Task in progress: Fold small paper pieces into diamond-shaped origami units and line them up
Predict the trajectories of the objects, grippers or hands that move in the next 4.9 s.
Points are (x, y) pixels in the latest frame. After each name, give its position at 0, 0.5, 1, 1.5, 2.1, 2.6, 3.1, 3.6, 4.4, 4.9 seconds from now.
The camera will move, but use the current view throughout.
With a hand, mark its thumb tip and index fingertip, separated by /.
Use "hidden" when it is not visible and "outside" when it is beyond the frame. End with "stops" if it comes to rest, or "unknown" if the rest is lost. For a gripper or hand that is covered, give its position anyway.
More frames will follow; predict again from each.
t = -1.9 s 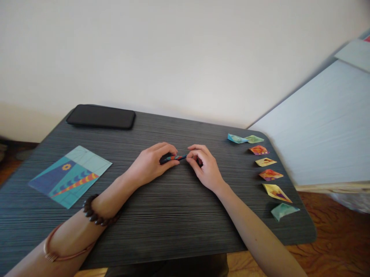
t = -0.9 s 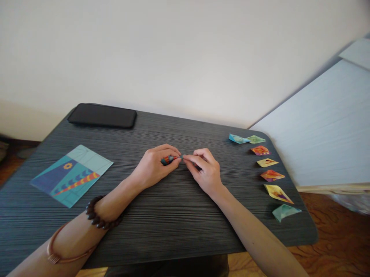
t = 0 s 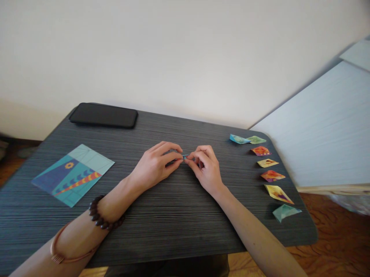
blue patterned folded origami paper: (183, 157) (184, 158) (171, 157) (170, 160) (171, 161) (170, 161) (170, 160) (181, 151) (187, 144) (185, 147)
left hand: (179, 161)/(182, 161) (180, 161)/(182, 161) (182, 160)/(182, 158) (183, 160)/(182, 164) (181, 162)/(182, 164) (180, 163)/(181, 165) (181, 162)/(181, 164) (181, 158)/(179, 155) (173, 147)/(169, 144) (172, 148)/(173, 146)
right hand: (188, 161)/(188, 159) (188, 161)/(189, 156) (190, 163)/(185, 160) (189, 165)/(184, 162) (186, 163)/(187, 166) (187, 164)/(185, 166) (186, 165)/(186, 166) (193, 158)/(190, 157) (198, 154)/(194, 151) (198, 155)/(195, 153)

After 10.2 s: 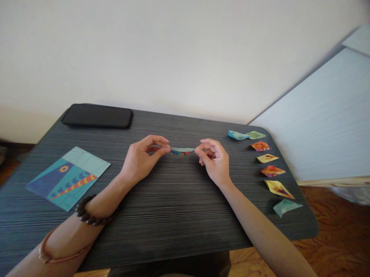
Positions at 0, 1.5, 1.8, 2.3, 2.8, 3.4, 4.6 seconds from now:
blue patterned folded origami paper: (183, 151) (176, 152) (179, 156) (178, 153) (180, 158) (179, 164) (180, 159)
left hand: (169, 149)/(167, 144) (175, 147)/(176, 139) (179, 153)/(180, 141) (178, 154)/(178, 147) (177, 159)/(179, 146) (176, 161)/(181, 155) (177, 156)/(182, 149)
right hand: (197, 151)/(202, 143) (184, 164)/(183, 161) (182, 163)/(185, 162) (186, 159)/(187, 160) (184, 160)/(189, 170) (183, 161)/(190, 169) (192, 162)/(182, 159)

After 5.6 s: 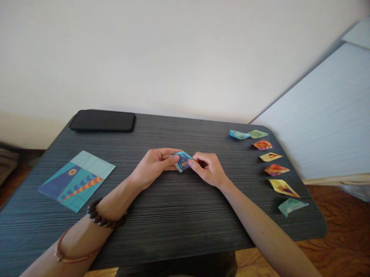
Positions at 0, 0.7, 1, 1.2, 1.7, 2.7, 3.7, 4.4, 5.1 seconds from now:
blue patterned folded origami paper: (183, 161) (181, 165) (181, 168) (182, 168) (183, 170) (184, 162) (185, 161) (183, 163) (183, 164)
left hand: (180, 158)/(185, 153) (183, 158)/(184, 154) (184, 158)/(186, 157) (185, 159)/(186, 159) (185, 160)/(186, 161) (189, 173)/(185, 169) (182, 156)/(187, 165) (179, 167)/(178, 161) (178, 168)/(179, 164)
right hand: (189, 163)/(196, 171) (188, 165)/(196, 174) (188, 165)/(197, 175) (188, 165)/(195, 175) (189, 165)/(196, 174) (191, 159)/(193, 167) (191, 157)/(197, 168) (188, 173)/(186, 158) (190, 171)/(185, 165)

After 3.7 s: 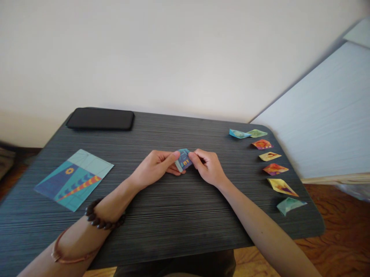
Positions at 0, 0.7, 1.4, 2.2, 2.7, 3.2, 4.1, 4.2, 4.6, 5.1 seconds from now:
left hand: (182, 155)/(186, 164) (178, 166)/(178, 160) (177, 167)/(178, 163) (176, 168)/(183, 164) (176, 164)/(179, 164) (176, 160)/(173, 161) (178, 159)/(171, 158) (177, 159)/(170, 159) (177, 159)/(180, 154) (176, 158)/(180, 152)
right hand: (190, 156)/(196, 167) (187, 171)/(186, 157) (189, 170)/(185, 164) (189, 166)/(184, 165) (189, 164)/(186, 163) (189, 158)/(189, 161) (186, 158)/(190, 161) (187, 157)/(191, 158) (189, 157)/(187, 156) (187, 159)/(184, 158)

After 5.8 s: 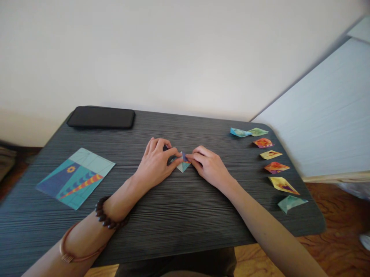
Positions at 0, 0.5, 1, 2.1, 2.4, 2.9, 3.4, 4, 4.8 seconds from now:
left hand: (181, 159)/(179, 155) (177, 158)/(180, 155) (175, 158)/(179, 155) (176, 160)/(181, 153) (178, 157)/(179, 154) (178, 162)/(176, 160) (173, 167)/(181, 167) (173, 168)/(178, 170) (181, 166)/(180, 161)
right hand: (191, 160)/(186, 160) (190, 159)/(187, 159) (185, 161)/(187, 159) (189, 167)/(184, 156) (190, 160)/(189, 165) (186, 165)/(187, 162) (193, 165)/(186, 167) (195, 167)/(186, 167) (188, 167)/(191, 161)

